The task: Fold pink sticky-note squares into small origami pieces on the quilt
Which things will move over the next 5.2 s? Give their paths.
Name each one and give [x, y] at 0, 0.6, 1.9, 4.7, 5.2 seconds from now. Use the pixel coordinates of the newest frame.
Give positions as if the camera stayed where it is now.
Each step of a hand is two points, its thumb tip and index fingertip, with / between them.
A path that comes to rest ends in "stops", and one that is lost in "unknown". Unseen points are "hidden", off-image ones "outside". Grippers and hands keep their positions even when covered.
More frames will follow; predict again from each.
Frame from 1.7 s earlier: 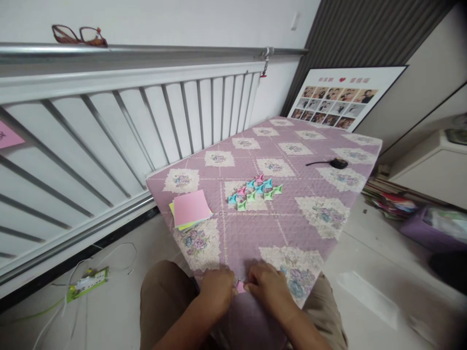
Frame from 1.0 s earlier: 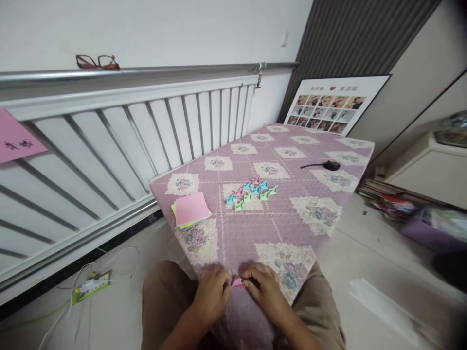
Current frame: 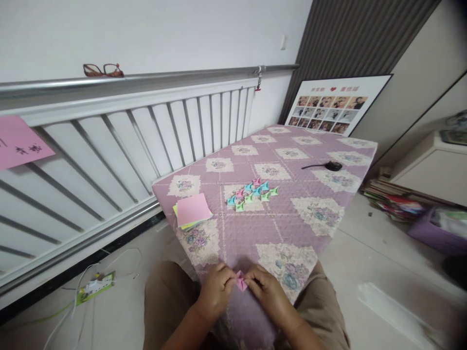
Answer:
small pink origami piece: [241, 281] [241, 271] hidden [257, 269] [246, 281]
left hand: [233, 277]/[237, 284] [227, 272]/[229, 274] [239, 284]/[244, 286] [233, 252]/[239, 255] [230, 285]/[238, 279]
right hand: [246, 278]/[247, 287] [253, 271]/[253, 278] [248, 278]/[242, 279] [272, 258]/[270, 260] [271, 258]/[269, 261]

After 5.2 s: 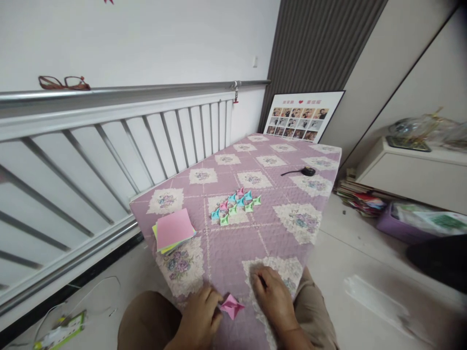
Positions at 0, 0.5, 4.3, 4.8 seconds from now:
small pink origami piece: [232, 306] [242, 215] stops
pink paper square: [174, 228] [174, 228] [179, 230] [206, 251]
left hand: [215, 314]/[223, 305] [217, 277]/[224, 280] [178, 229]/[175, 229] [206, 268]/[214, 268]

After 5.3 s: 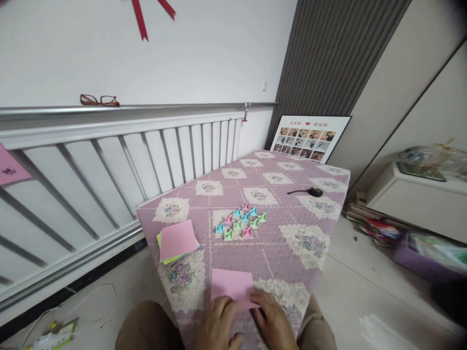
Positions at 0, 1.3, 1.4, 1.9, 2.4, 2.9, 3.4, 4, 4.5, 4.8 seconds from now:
left hand: [234, 337]/[239, 306] [241, 342]/[242, 298] [241, 341]/[241, 297] [239, 341]/[239, 296] [240, 342]/[238, 294] [239, 342]/[242, 299] [237, 341]/[242, 299] [239, 341]/[242, 299] stops
right hand: [255, 304]/[249, 301] [251, 294]/[250, 285] [251, 294]/[252, 282] [252, 293]/[253, 280] [251, 292]/[253, 280] [252, 293]/[254, 279] [253, 293]/[254, 280] [253, 292]/[253, 281] [254, 291]/[254, 278] [251, 300]/[246, 294]

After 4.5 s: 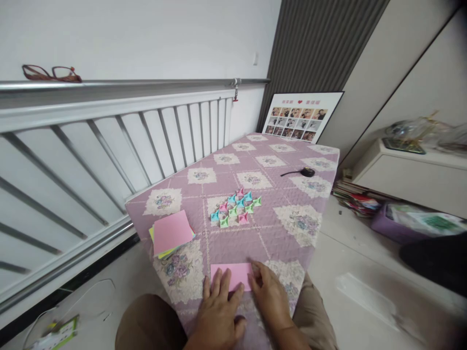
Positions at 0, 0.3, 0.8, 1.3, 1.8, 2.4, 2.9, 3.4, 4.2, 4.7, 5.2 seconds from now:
pink paper square: [231, 277] [232, 277] [232, 276] [233, 278] [231, 278] [233, 278] [234, 281] [233, 279] [233, 277] [231, 284] [226, 299]
left hand: [241, 322]/[243, 285] [240, 322]/[243, 286] [224, 321]/[232, 288] [204, 315]/[217, 292] [206, 315]/[216, 293] [204, 314]/[216, 292] [208, 318]/[215, 294] [213, 302]/[215, 295] [214, 291]/[216, 290] [214, 299]/[214, 299] [220, 328]/[222, 329]
right hand: [253, 274]/[253, 261] [250, 284]/[246, 278] [240, 282]/[241, 278] [247, 285]/[255, 280] [233, 295]/[233, 270] [247, 302]/[250, 271] [213, 329]/[211, 293] [252, 305]/[252, 284] [252, 305]/[252, 284] [245, 309]/[240, 298] [232, 321]/[226, 327]

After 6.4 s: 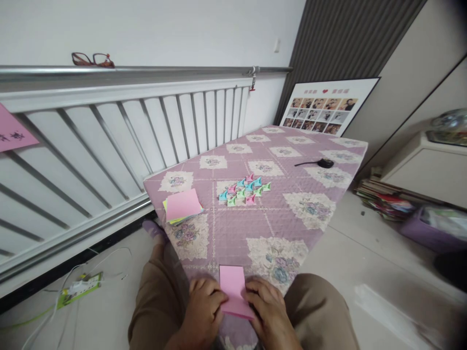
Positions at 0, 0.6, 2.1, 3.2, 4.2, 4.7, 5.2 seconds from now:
pink paper square: [234, 291] [233, 283] [233, 281] [233, 280] [234, 283] stops
left hand: [218, 305]/[229, 299] [222, 288]/[221, 297] unknown
right hand: [253, 308]/[241, 296] [244, 288]/[245, 295] [243, 284]/[247, 295] [246, 281]/[250, 287] [252, 268]/[250, 270] [248, 293]/[241, 288] [240, 294]/[240, 287]

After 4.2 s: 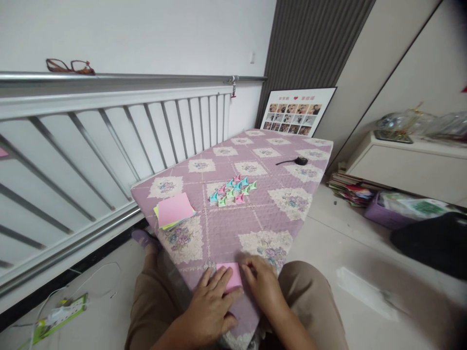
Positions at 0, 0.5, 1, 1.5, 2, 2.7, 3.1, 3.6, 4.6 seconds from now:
pink paper square: [230, 277] [229, 276] [228, 278] [229, 278] [229, 278] [228, 278] [228, 280] [234, 267] [225, 280]
left hand: [233, 322]/[241, 289] [235, 325]/[239, 290] [213, 323]/[225, 294] [213, 321]/[222, 295] [210, 320]/[222, 295] [210, 317]/[217, 300] [215, 296]/[218, 293] [205, 289]/[205, 274] [202, 297]/[214, 285]
right hand: [245, 260]/[243, 263] [243, 284]/[236, 281] [236, 287]/[236, 280] [245, 288]/[246, 279] [248, 275]/[248, 269] [244, 288]/[244, 285] [237, 284]/[239, 275] [243, 285]/[240, 284] [226, 297]/[222, 291]

